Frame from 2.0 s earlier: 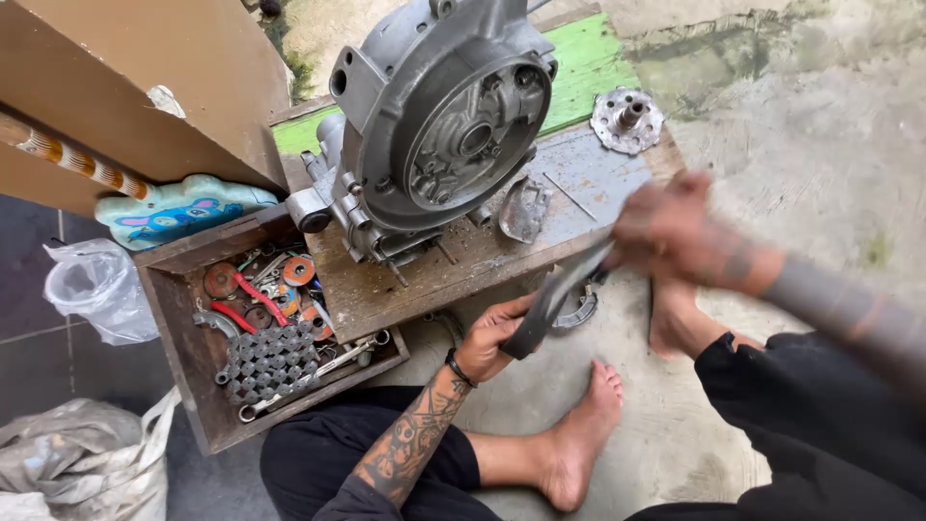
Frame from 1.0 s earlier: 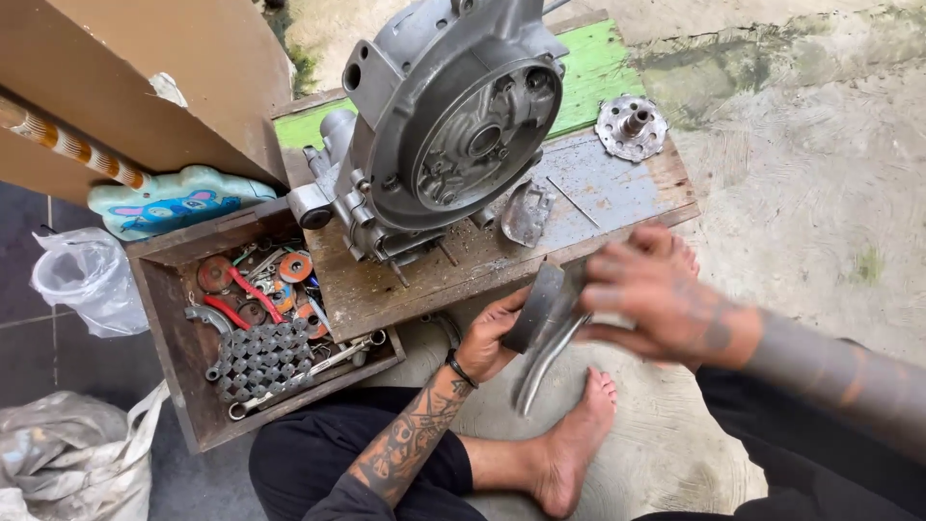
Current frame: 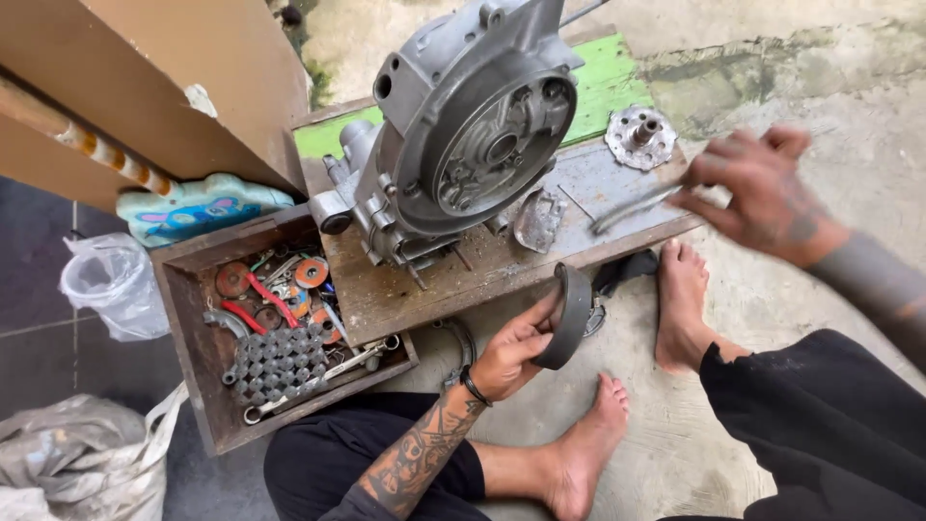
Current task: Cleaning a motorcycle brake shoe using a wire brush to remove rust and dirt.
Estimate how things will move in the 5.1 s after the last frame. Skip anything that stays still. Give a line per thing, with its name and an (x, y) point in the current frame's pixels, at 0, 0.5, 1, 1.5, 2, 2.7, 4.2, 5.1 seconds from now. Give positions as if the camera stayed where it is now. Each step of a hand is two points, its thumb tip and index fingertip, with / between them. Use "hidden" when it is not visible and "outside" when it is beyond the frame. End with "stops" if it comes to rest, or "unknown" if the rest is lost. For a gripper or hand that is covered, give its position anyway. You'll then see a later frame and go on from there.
curved metal brake shoe: (569, 316) (563, 322) (557, 321) (546, 314) (555, 316) (555, 316) (549, 314) (556, 319)
wire brush: (663, 195) (613, 283) (592, 329) (629, 252) (658, 212) (647, 221) (615, 258) (634, 257)
left hand: (550, 345)/(566, 289) (544, 351)/(564, 298) (532, 348)/(559, 297) (525, 338)/(548, 289) (538, 347)/(557, 289) (540, 350)/(553, 289) (536, 343)/(550, 290) (534, 355)/(549, 290)
right hand: (667, 201)/(688, 196) (625, 302)/(653, 301) (611, 335)/(623, 325) (651, 266)/(665, 249) (665, 217)/(689, 211) (665, 220)/(683, 210) (640, 262)/(656, 250) (670, 249)/(669, 245)

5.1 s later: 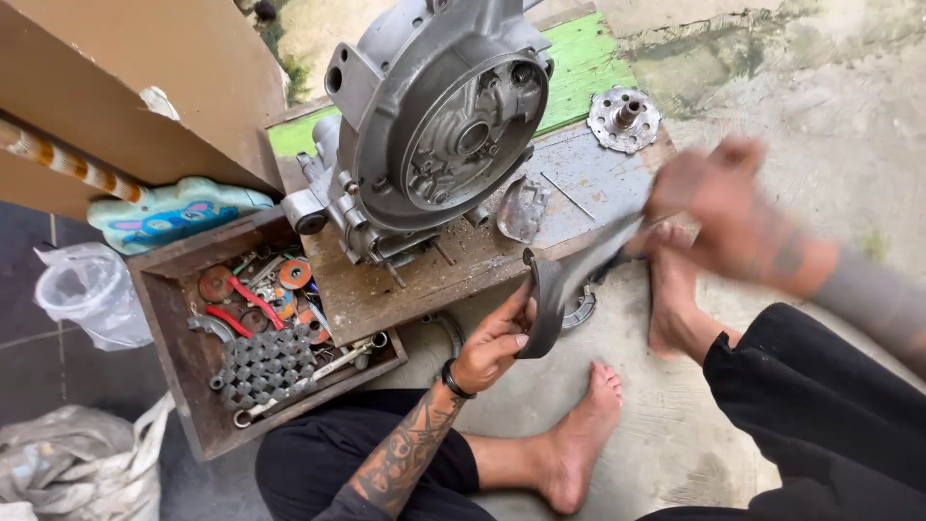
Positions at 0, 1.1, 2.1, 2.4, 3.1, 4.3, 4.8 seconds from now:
curved metal brake shoe: (544, 307) (508, 300) (519, 299) (482, 286) (502, 286) (505, 298) (497, 293)
wire brush: (619, 242) (596, 273) (582, 260) (626, 258) (580, 246) (623, 236) (553, 273)
left hand: (523, 345)/(536, 278) (495, 322)/(519, 288) (521, 324)/(518, 272) (484, 315)/(480, 264) (505, 311)/(501, 259) (499, 324)/(502, 292) (498, 308)/(506, 293)
right hand: (657, 231)/(655, 228) (658, 305)/(619, 286) (630, 287)/(617, 256) (681, 285)/(656, 248) (635, 266)/(618, 244) (661, 271)/(651, 261) (593, 301)/(607, 294)

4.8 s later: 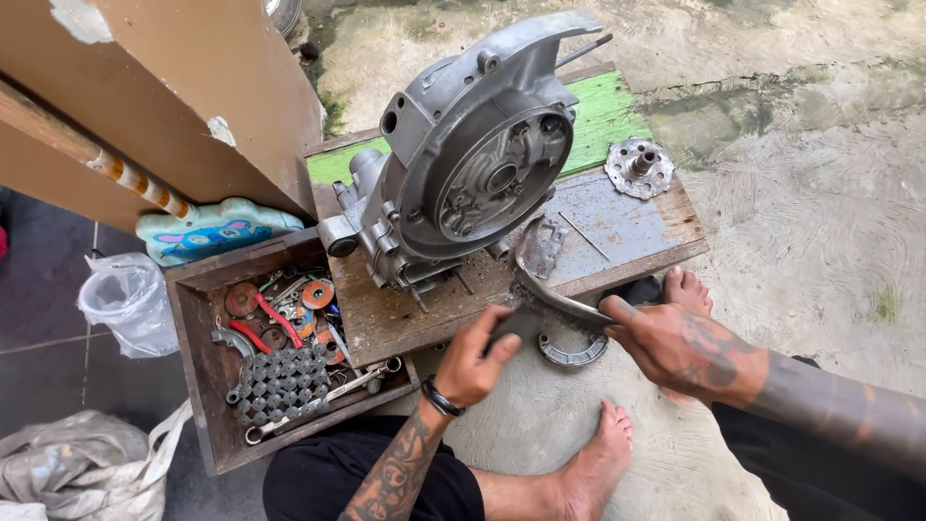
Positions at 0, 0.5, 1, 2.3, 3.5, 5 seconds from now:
curved metal brake shoe: (515, 323) (534, 331) (549, 338) (525, 345) (516, 362) (522, 336)
wire brush: (570, 305) (566, 299) (570, 298) (577, 338) (616, 281) (607, 249)
left hand: (516, 337)/(523, 323) (538, 351)/(540, 330) (552, 354)/(554, 339) (523, 372)/(534, 341) (504, 334)/(532, 351) (511, 331)/(541, 320)
right hand: (608, 334)/(622, 328) (609, 324)/(622, 320) (606, 322)/(622, 318) (656, 363)/(603, 330) (677, 298)/(631, 269) (653, 282)/(619, 264)

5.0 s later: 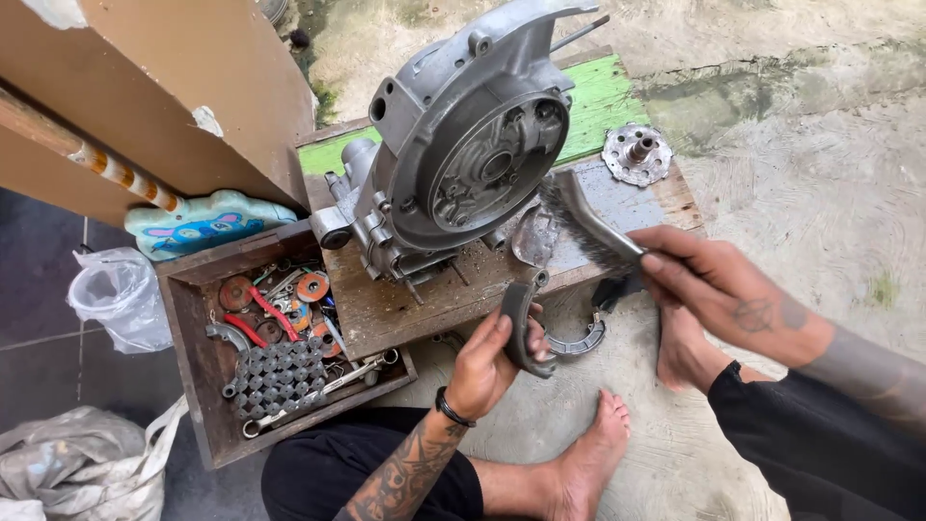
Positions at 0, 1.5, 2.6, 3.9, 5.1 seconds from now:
curved metal brake shoe: (518, 324) (491, 324) (531, 341) (514, 318) (520, 311)
wire brush: (605, 234) (626, 227) (606, 287) (590, 287) (597, 303)
left hand: (507, 319)/(537, 307) (469, 303)/(516, 296) (515, 320)/(555, 312) (499, 318)/(519, 298) (514, 336)/(504, 306)
right hand: (651, 267)/(617, 249) (684, 259)/(657, 227) (669, 272)/(611, 260) (661, 308)/(617, 269) (675, 323)/(613, 288)

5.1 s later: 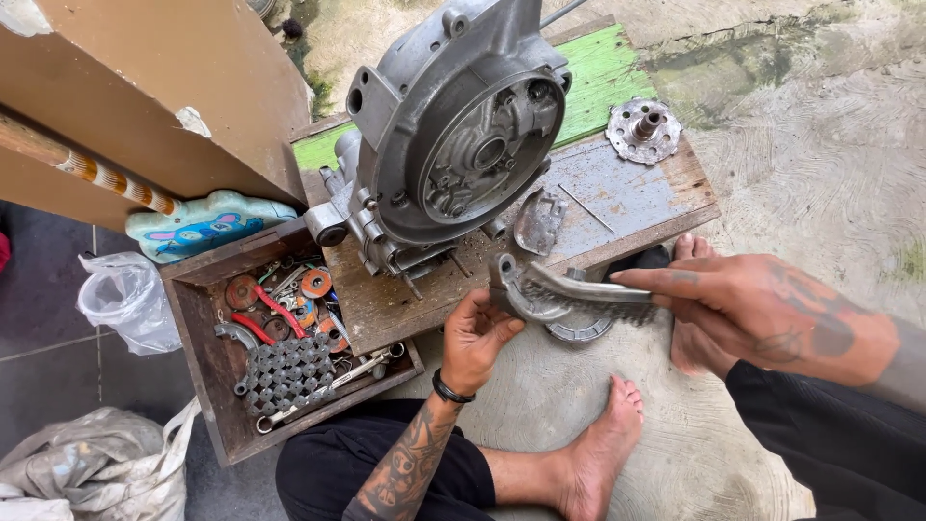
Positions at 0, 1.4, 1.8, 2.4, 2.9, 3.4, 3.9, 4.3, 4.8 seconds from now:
curved metal brake shoe: (527, 304) (531, 317) (526, 312) (540, 328) (538, 328) (538, 326) (526, 321) stops
wire brush: (605, 294) (595, 311) (605, 303) (597, 322) (601, 321) (608, 318) (603, 306) (589, 318) (601, 308)
left hand: (522, 329)/(510, 300) (523, 341)/(510, 314) (520, 338)/(509, 315) (530, 346)/(516, 338) (531, 347)/(525, 318) (534, 348)/(526, 319) (520, 339)/(514, 317) (524, 341)/(516, 317) (527, 340)/(517, 309)
right hand: (688, 313)/(621, 278) (684, 321)/(614, 289) (683, 312)/(624, 284) (683, 338)/(620, 298) (683, 338)/(625, 292) (698, 321)/(638, 292) (693, 309)/(634, 276) (676, 321)/(618, 282) (695, 309)/(626, 279)

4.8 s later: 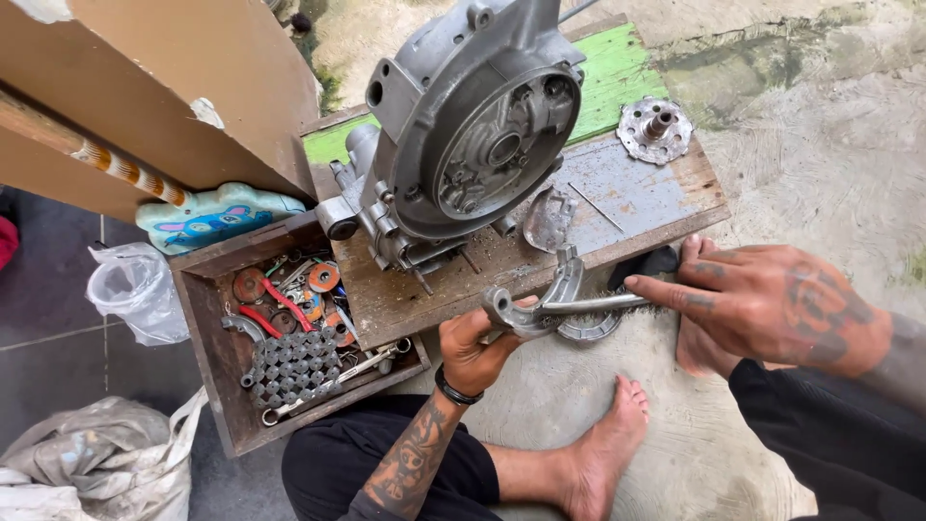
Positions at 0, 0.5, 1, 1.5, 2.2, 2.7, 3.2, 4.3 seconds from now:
curved metal brake shoe: (535, 316) (533, 315) (525, 320) (510, 324) (510, 325) (501, 327) (528, 311) (519, 308)
wire brush: (608, 304) (570, 299) (597, 241) (590, 288) (610, 278) (670, 216) (628, 218) (632, 233)
left hand: (532, 336)/(523, 305) (534, 335)/(523, 311) (507, 323)/(524, 299) (492, 292)/(513, 290) (499, 294)/(519, 290) (493, 291)/(510, 293) (510, 306)/(520, 295) (499, 309)/(505, 287)
right hand: (702, 306)/(634, 275) (652, 303)/(596, 271) (652, 267)/(640, 237) (656, 295)/(630, 267) (688, 256)/(651, 246) (700, 253)/(657, 233) (664, 261)/(648, 246) (664, 274)/(664, 251)

